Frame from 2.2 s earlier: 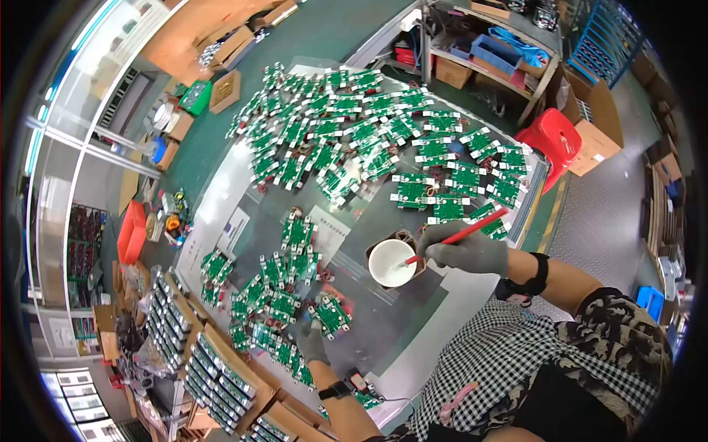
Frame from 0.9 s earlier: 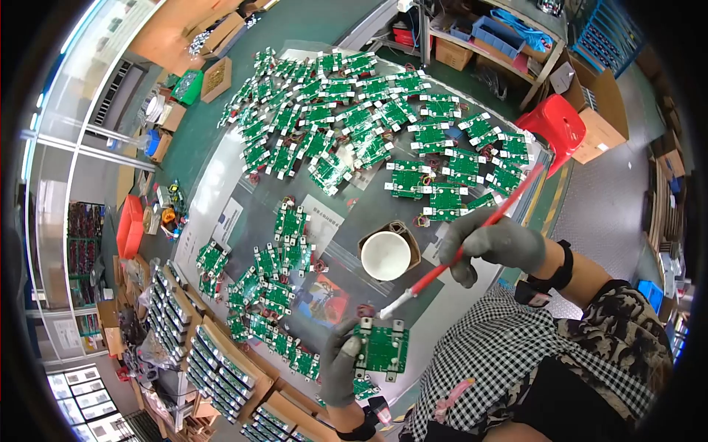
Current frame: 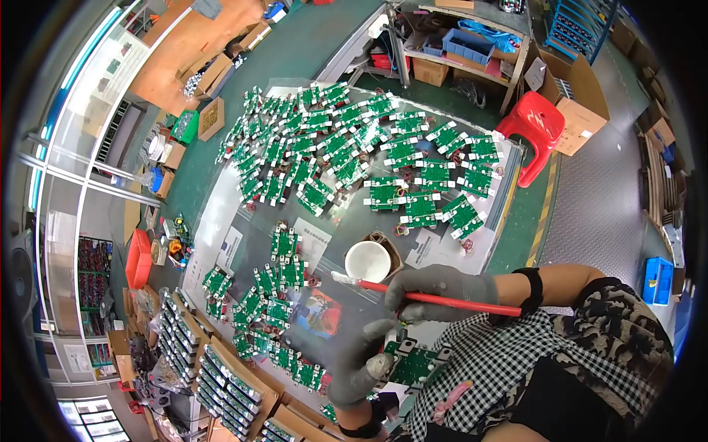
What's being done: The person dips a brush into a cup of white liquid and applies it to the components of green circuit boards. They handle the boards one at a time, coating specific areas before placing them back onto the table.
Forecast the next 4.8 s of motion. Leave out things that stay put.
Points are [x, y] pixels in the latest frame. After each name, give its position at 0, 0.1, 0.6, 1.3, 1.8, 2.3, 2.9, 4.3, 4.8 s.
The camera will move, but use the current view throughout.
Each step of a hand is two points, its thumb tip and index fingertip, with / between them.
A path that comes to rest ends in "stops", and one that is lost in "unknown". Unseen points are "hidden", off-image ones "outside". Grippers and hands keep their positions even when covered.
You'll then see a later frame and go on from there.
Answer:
red-handled brush: [426, 297] [429, 292] [491, 259] [500, 262] [500, 254] [498, 306] [503, 297] [557, 219] [524, 227]
green circuit board: [415, 364] [417, 368] [400, 361] [393, 358] [377, 344] [335, 294] [340, 294] [475, 247] [451, 268]
left hand: [386, 358]/[384, 320] [390, 357]/[394, 319] [384, 343]/[390, 321] [375, 345]/[378, 322] [357, 337]/[355, 312] [332, 324]/[310, 304] [333, 327]/[312, 306] [455, 264]/[448, 254] [381, 337]/[371, 329]
right hand: [406, 316]/[394, 303] [412, 312]/[401, 301] [471, 285]/[457, 298] [476, 289]/[462, 298] [489, 272]/[468, 283] [462, 317]/[451, 315] [467, 308]/[457, 310] [539, 219]/[528, 217] [518, 224]/[508, 223]

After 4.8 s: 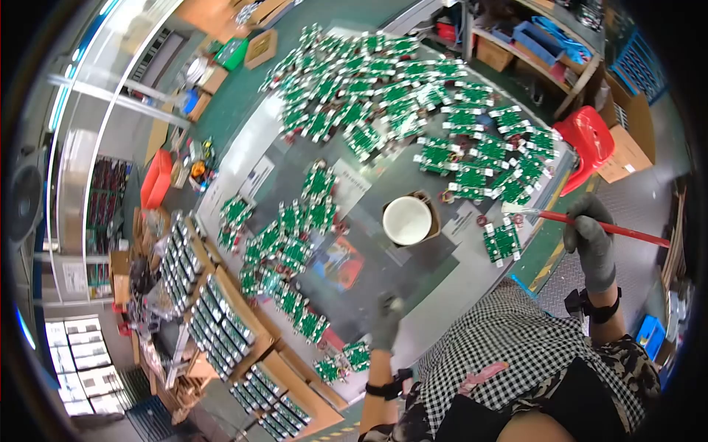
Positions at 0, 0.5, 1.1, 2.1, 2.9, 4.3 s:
red-handled brush: [586, 223] [478, 211] [439, 196] [526, 252] [531, 241] [533, 238]
green circuit board: [332, 368] [330, 362] [360, 296] [414, 330] [381, 302] [366, 273]
left hand: [398, 304]/[390, 292] [361, 345]/[354, 335] [342, 299]/[342, 287] [399, 314]/[400, 290] [360, 298]/[353, 272] [367, 309]/[337, 278]
right hand: [583, 218]/[571, 214] [452, 220]/[441, 227] [419, 210]/[419, 215] [492, 280]/[474, 286] [508, 267]/[489, 271] [504, 248]/[486, 251]

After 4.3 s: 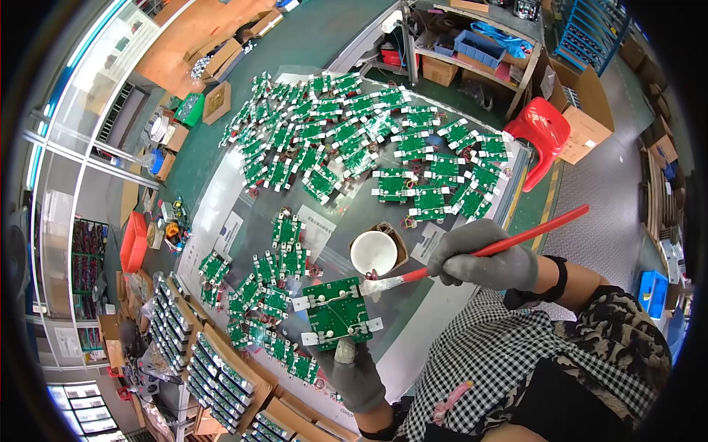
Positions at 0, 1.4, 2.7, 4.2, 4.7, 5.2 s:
red-handled brush: [481, 253] [521, 203] [393, 237] [462, 258] [477, 265] [484, 278]
green circuit board: [336, 313] [430, 240] stops
green circuit board: [293, 261] [293, 261] [340, 334] [374, 347] [367, 345] [328, 297]
green circuit board: [288, 230] [288, 230] [343, 305] [337, 300] [337, 300] hidden
left hand: [344, 343]/[314, 320] [383, 287]/[382, 285] [328, 306]/[322, 301] [352, 332]/[357, 312] [342, 333]/[348, 312] [329, 325]/[312, 295]
right hand: [456, 268]/[438, 274] [515, 203]/[501, 207] [375, 245]/[374, 251] [428, 292]/[416, 298] [446, 303]/[434, 311] [447, 297]/[431, 300]

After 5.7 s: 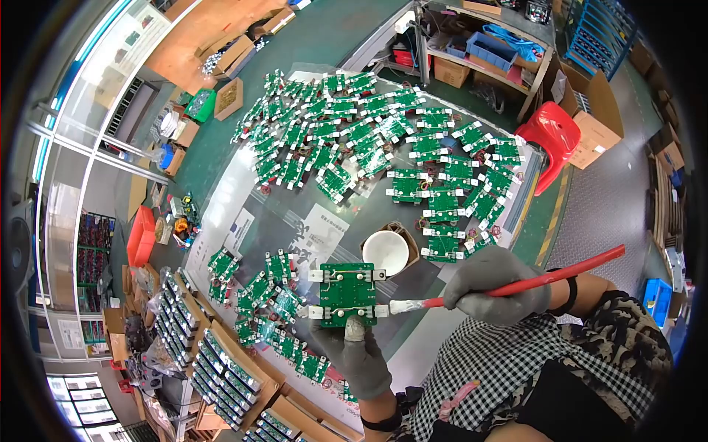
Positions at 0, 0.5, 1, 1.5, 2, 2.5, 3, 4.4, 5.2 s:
red-handled brush: [506, 290] [506, 269] [481, 244] [498, 200] [431, 221] [414, 229] [453, 217] [485, 239] [485, 274]
green circuit board: [346, 294] [348, 300] [337, 287] [363, 204] stops
green circuit board: hidden hidden hidden hidden [355, 307] [351, 309] [381, 329] [360, 304] [342, 283]
left hand: [352, 319]/[329, 304] [351, 327]/[326, 309] [342, 315]/[313, 296] [357, 215]/[345, 205] [345, 309]/[338, 307] [335, 308]/[333, 304] [357, 313]/[362, 298] [339, 314]/[331, 287] [344, 313]/[325, 295]
right hand: [465, 303]/[456, 303] [468, 282]/[454, 282] [450, 258]/[436, 260] [475, 204]/[462, 206] [412, 233]/[403, 237] [400, 241]/[398, 247] [438, 235]/[424, 247] [472, 261]/[453, 268] [452, 287]/[441, 289]

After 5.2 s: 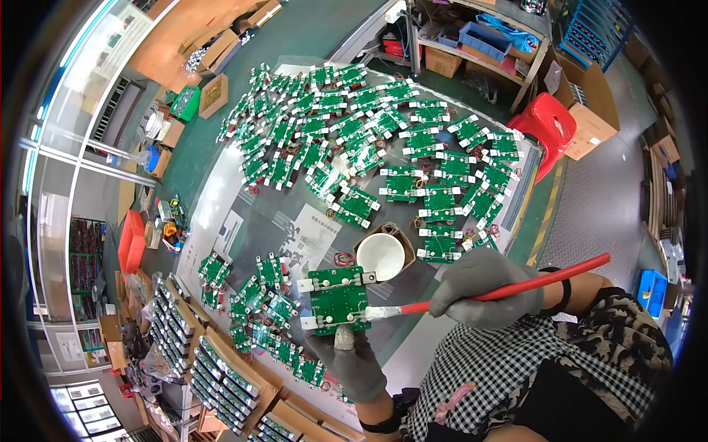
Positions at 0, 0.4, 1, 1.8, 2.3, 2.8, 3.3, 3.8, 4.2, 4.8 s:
red-handled brush: [490, 295] [491, 272] [474, 244] [443, 219] [405, 239] [429, 226] [497, 271] [503, 270] [514, 286] [512, 307]
green circuit board: [337, 299] [335, 304] [300, 282] [293, 205] stops
green circuit board: [270, 271] [270, 271] [270, 271] [271, 271] [297, 285] [328, 316] [399, 353] [405, 356] [397, 351] [346, 297]
left hand: [341, 331]/[319, 310] [337, 334]/[311, 313] [306, 309]/[290, 286] [266, 270]/[257, 272] [281, 284]/[282, 287] [309, 308]/[316, 302] [391, 336]/[382, 317] [398, 340]/[387, 321] [387, 338]/[377, 320] [328, 312]/[319, 289]
right hand: [455, 309]/[443, 310] [461, 281]/[446, 285] [444, 257]/[431, 262] [426, 233]/[418, 231] [388, 249]/[389, 252] [431, 223]/[416, 233] [469, 302]/[456, 306] [472, 303]/[461, 310] [485, 324]/[473, 326] [484, 314]/[469, 322]

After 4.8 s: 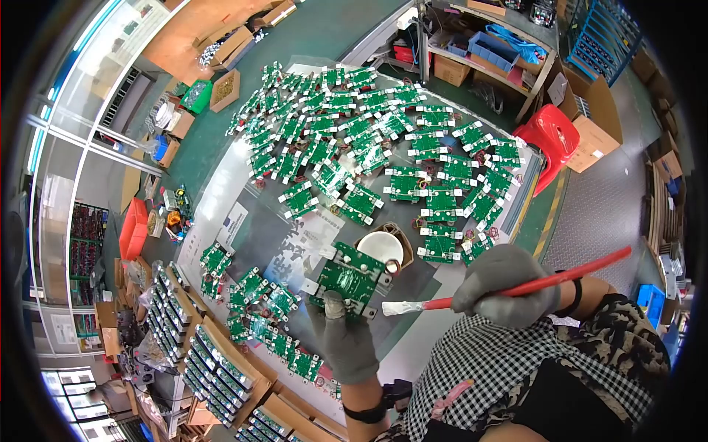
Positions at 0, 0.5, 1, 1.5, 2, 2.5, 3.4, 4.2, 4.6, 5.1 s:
red-handled brush: [509, 292] [501, 299] [508, 275] [492, 258] [483, 220] [483, 203] [447, 304] [396, 309] [398, 299] [450, 316]
green circuit board: [348, 281] [348, 275] [346, 280] [345, 274] [315, 236] [325, 223] stops
green circuit board: [281, 302] [281, 302] [281, 302] [281, 302] [281, 302] [281, 302] [285, 296] [288, 355] [306, 369] [355, 380]
left hand: [330, 295]/[322, 275] [334, 297]/[331, 277] [336, 300]/[337, 283] [327, 299]/[329, 278] [303, 242]/[304, 235] [363, 271]/[356, 260] [279, 302]/[274, 304] [268, 363]/[266, 354] [282, 368]/[284, 351] [340, 363]/[346, 347]
right hand: [482, 299]/[467, 306] [468, 306]/[459, 304] [474, 281]/[463, 282] [463, 266]/[447, 266] [463, 229]/[448, 233] [469, 208]/[454, 212] [431, 315]/[423, 314] [381, 322]/[384, 326] [402, 293]/[387, 308] [425, 335]/[413, 340]

